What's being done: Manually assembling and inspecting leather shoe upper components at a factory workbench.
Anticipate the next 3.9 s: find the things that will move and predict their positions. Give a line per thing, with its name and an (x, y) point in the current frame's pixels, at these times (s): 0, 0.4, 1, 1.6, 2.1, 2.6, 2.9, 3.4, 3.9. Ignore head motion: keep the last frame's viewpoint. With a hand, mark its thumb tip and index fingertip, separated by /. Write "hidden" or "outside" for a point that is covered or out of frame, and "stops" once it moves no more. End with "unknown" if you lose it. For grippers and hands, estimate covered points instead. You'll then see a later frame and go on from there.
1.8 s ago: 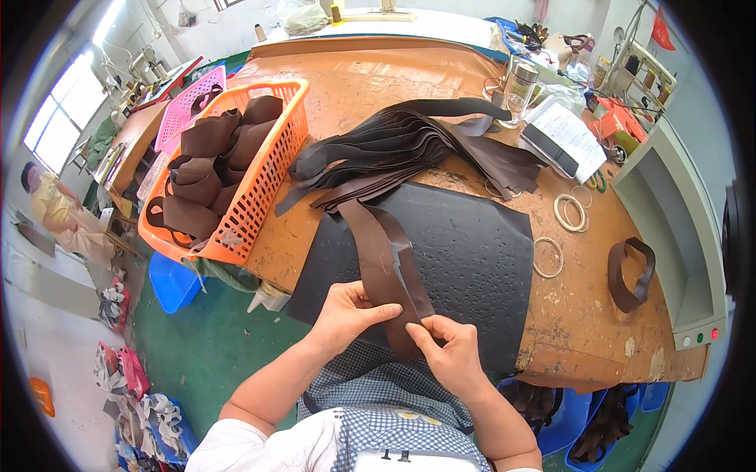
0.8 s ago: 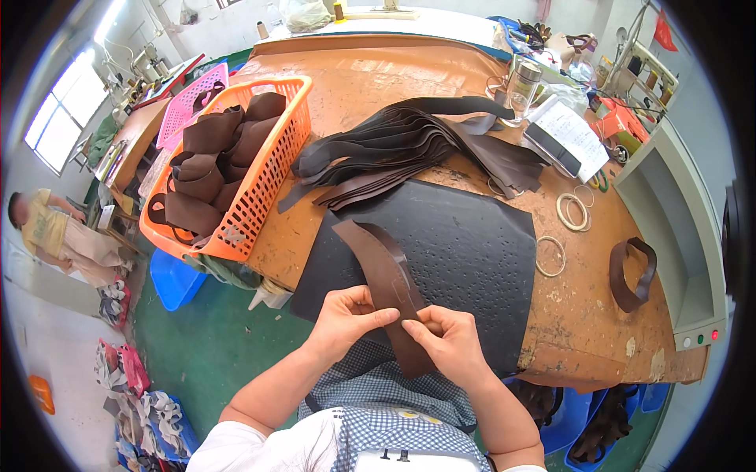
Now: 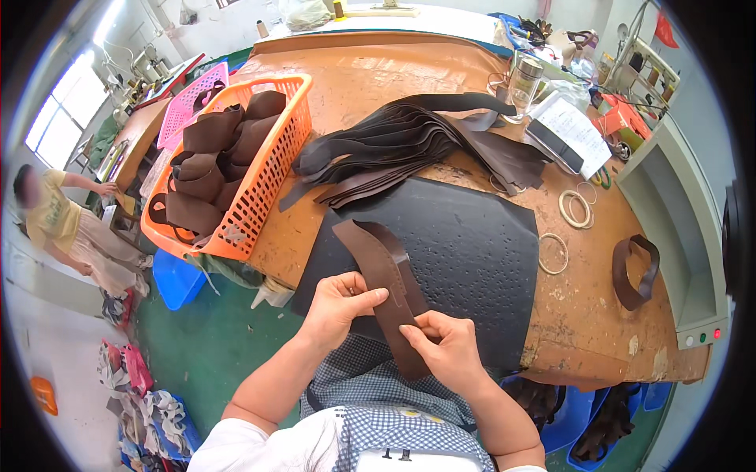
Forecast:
brown leather strip loop: (387, 290) (389, 291) (399, 290) (401, 284) (427, 290) (366, 247) (373, 240) (379, 234) (381, 239)
left hand: (381, 292)/(378, 293) (384, 300)/(383, 295) (380, 274)/(381, 254) (398, 297)/(400, 281) (420, 291)/(423, 279) (379, 273)/(385, 250) (375, 291)/(380, 279) (376, 285)/(377, 273) (378, 286)/(377, 269)
right hand: (405, 331)/(406, 331) (405, 334)/(408, 334) (416, 295)/(417, 289) (423, 306)/(425, 302) (450, 322)/(449, 314) (417, 287)/(414, 277) (411, 306)/(406, 295) (406, 305)/(404, 300) (407, 301)/(404, 298)

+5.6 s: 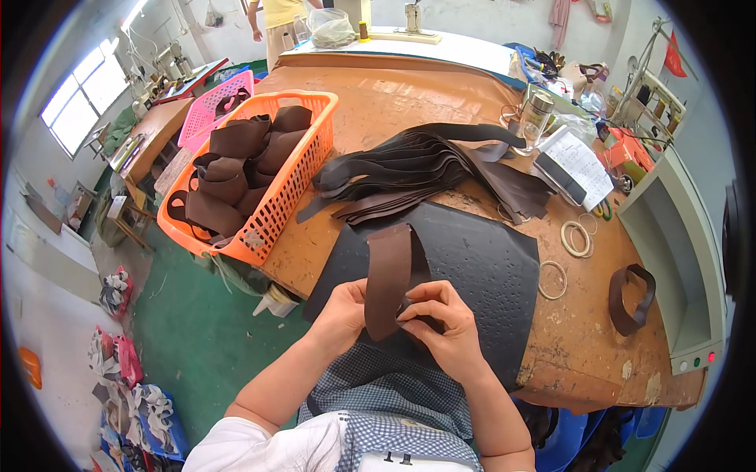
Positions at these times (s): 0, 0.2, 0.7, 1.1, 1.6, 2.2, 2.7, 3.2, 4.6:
brown leather strip loop: (390, 277) (405, 270) (387, 258) (391, 257) (394, 257) (396, 256) (399, 257) (399, 255) (405, 236)
left hand: (388, 301)/(392, 291) (387, 295)/(384, 284) (385, 319)/(390, 305) (385, 304)/(388, 291) (378, 299)/(380, 288) (380, 295)/(377, 288) (383, 292)/(380, 287) (383, 293)/(375, 289) (398, 234)/(410, 232)
right hand: (408, 322)/(405, 313) (404, 325)/(404, 315) (411, 313)/(410, 302) (405, 319)/(404, 308) (400, 317)/(399, 313) (400, 315)/(395, 313) (395, 315)/(396, 313) (395, 314)/(396, 314) (410, 304)/(408, 310)

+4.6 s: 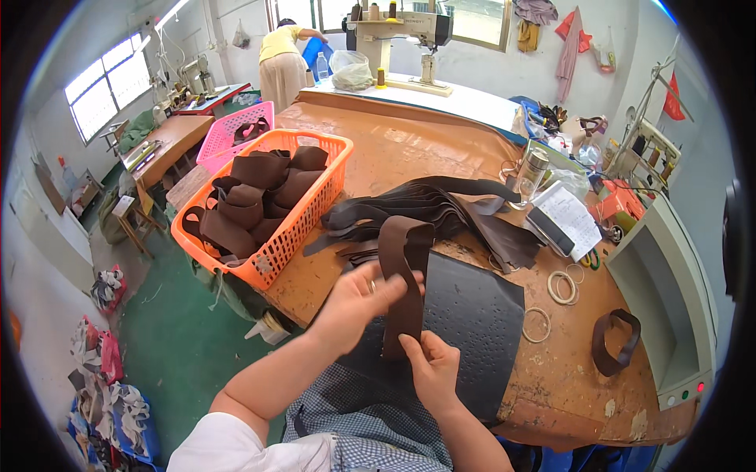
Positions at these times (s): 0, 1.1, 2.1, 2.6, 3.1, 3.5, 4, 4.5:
brown leather strip loop: (404, 277) (412, 318) (406, 351) stops
left hand: (399, 274)/(409, 273) (402, 386)/(419, 361) (406, 400)/(420, 383) (403, 401)/(421, 385) (407, 399)/(425, 379) (405, 398)/(426, 380) (399, 390)/(422, 377) (402, 402)/(425, 382)
right hand: (403, 338)/(401, 343) (449, 374)/(443, 363) (438, 403)/(436, 385) (448, 385)/(449, 376) (442, 391)/(441, 378) (441, 395)/(436, 380) (436, 397)/(435, 381) (436, 402)/(439, 381)

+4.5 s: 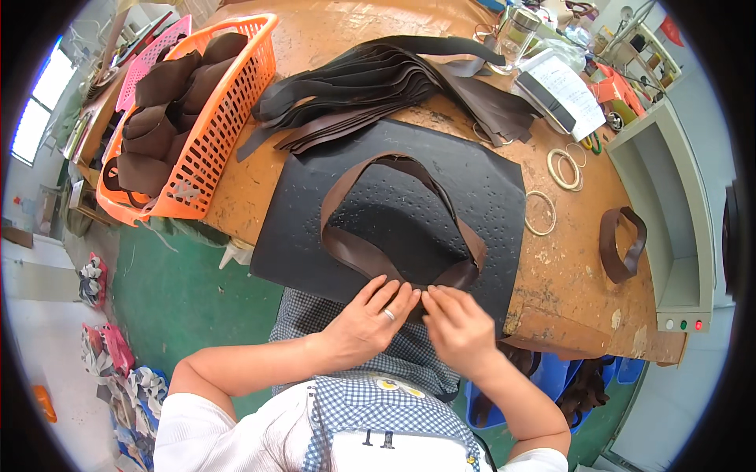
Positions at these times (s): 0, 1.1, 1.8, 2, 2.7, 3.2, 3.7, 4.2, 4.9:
brown leather strip loop: (380, 257) (423, 247) (424, 246) (424, 231) (420, 269) (424, 273) (421, 277) (413, 266) (411, 265)
left hand: (389, 323)/(414, 295) (404, 225)/(407, 215) (399, 224)/(398, 218) (386, 208)/(387, 200) (419, 255)/(421, 232) (418, 257)/(430, 244) (421, 260)/(421, 252) (418, 241)/(417, 228) (414, 249)/(422, 240)
right hand: (430, 318)/(431, 293) (451, 245)/(453, 240) (459, 249)/(462, 243) (461, 250)/(464, 239) (433, 247)/(429, 246) (432, 244)/(428, 247) (439, 236)/(438, 237) (422, 253)/(427, 244) (420, 254)/(421, 260)

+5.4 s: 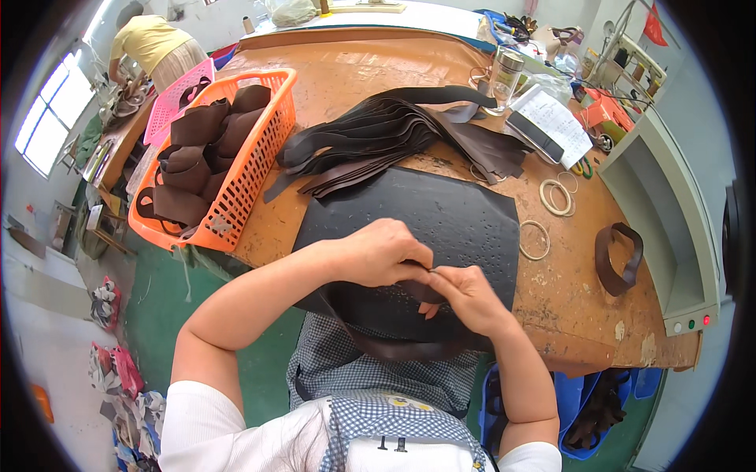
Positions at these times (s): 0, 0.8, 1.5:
brown leather strip loop: (413, 293) (436, 233) (447, 258)
left hand: (420, 278)/(420, 268) (438, 261)/(434, 253) (444, 261)/(444, 278)
right hand: (430, 277)/(423, 292) (472, 242)/(458, 246) (462, 273)/(451, 290)

